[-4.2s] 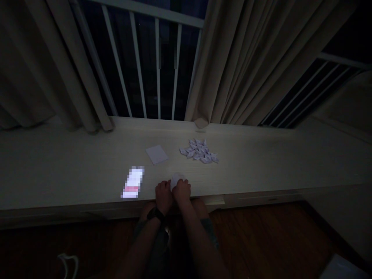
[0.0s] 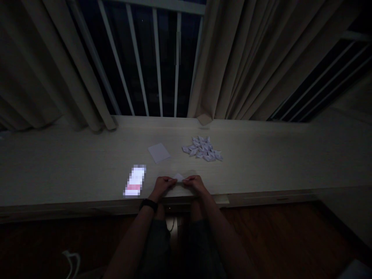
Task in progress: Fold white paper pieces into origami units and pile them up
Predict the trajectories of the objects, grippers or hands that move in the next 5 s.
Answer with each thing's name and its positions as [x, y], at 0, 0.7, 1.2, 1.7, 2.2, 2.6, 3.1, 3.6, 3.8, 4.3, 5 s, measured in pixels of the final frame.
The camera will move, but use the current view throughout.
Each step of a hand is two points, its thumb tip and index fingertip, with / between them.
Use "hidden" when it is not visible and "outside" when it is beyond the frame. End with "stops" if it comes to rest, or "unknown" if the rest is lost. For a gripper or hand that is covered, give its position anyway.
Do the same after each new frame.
left hand: [177, 179]/[175, 184] [176, 178]/[175, 175] [177, 181]/[175, 179] [176, 180]/[175, 180] [177, 179]/[174, 174] [176, 179]/[175, 177] [175, 178]/[173, 179] [176, 180]/[175, 183] stops

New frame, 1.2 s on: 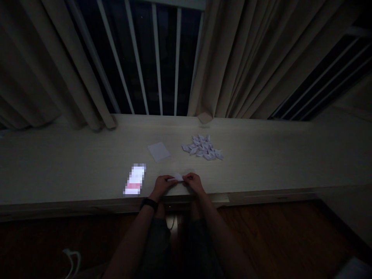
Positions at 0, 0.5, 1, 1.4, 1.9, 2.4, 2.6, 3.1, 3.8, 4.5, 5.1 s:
right hand: [183, 176]/[185, 179] [183, 178]/[186, 180] [183, 177]/[186, 179] [184, 177]/[187, 179] [183, 177]/[187, 176] [184, 177]/[186, 177] [182, 179]/[184, 174] [180, 182]/[182, 175] [182, 183]/[184, 177] [183, 184]/[186, 179] [185, 184]/[187, 178]

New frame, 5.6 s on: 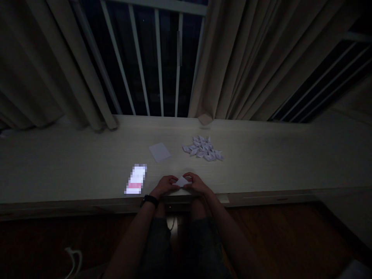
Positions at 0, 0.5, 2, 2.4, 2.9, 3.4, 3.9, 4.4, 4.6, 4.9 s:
white origami paper piece: [182, 181] [182, 180] [181, 180] [186, 181] [186, 182] [184, 183] [177, 187] [178, 192] [179, 189] [181, 181]
left hand: [179, 188]/[178, 181] [179, 186]/[177, 180] [177, 185]/[175, 179] [171, 184]/[168, 179] [180, 194]/[184, 187] [174, 195]/[179, 188] [172, 196]/[176, 189] [172, 200]/[174, 191] [175, 198]/[176, 190] [181, 180]/[180, 175]
right hand: [184, 187]/[184, 177] [196, 185]/[196, 174] [188, 184]/[189, 175] [191, 184]/[193, 177] [188, 185]/[187, 176] [193, 191]/[189, 184] [183, 190]/[180, 182] [184, 197]/[181, 190] [185, 188]/[185, 183] [184, 176]/[179, 177]

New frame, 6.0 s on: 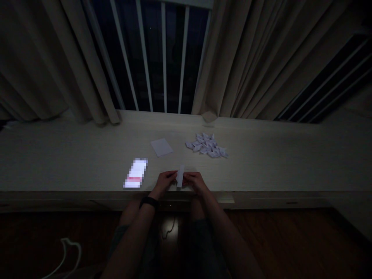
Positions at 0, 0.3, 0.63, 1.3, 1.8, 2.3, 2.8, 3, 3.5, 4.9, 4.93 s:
left hand: [179, 174]/[179, 172] [178, 175]/[180, 172] [179, 174]/[180, 172] [179, 171]/[180, 169] [181, 180]/[181, 169] [176, 172]/[179, 171] [175, 170]/[175, 166] [175, 170]/[175, 167] [174, 173]/[172, 172] [173, 178]/[171, 176] [174, 178]/[171, 176]
right hand: [185, 175]/[181, 176] [185, 175]/[181, 177] [184, 176]/[180, 178] [181, 173]/[179, 174] [182, 173]/[179, 174] [180, 172]/[178, 171] [183, 171]/[180, 167] [182, 172]/[180, 168] [177, 175]/[177, 166] [180, 178]/[177, 173] [179, 178]/[177, 173]

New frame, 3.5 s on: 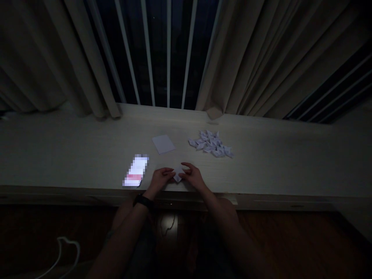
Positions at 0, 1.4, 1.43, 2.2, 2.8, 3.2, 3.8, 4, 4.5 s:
left hand: [176, 173]/[174, 171] [175, 178]/[173, 175] [175, 178]/[173, 175] [178, 176]/[176, 174] [176, 177]/[176, 177] [176, 175]/[176, 176] [180, 180]/[177, 177] [180, 180]/[177, 177] [179, 177]/[177, 179]
right hand: [179, 175]/[180, 165] [182, 177]/[179, 172] [182, 177]/[179, 172] [184, 181]/[178, 178] [182, 182]/[176, 179] [182, 182]/[175, 177] [182, 176]/[182, 170] stops

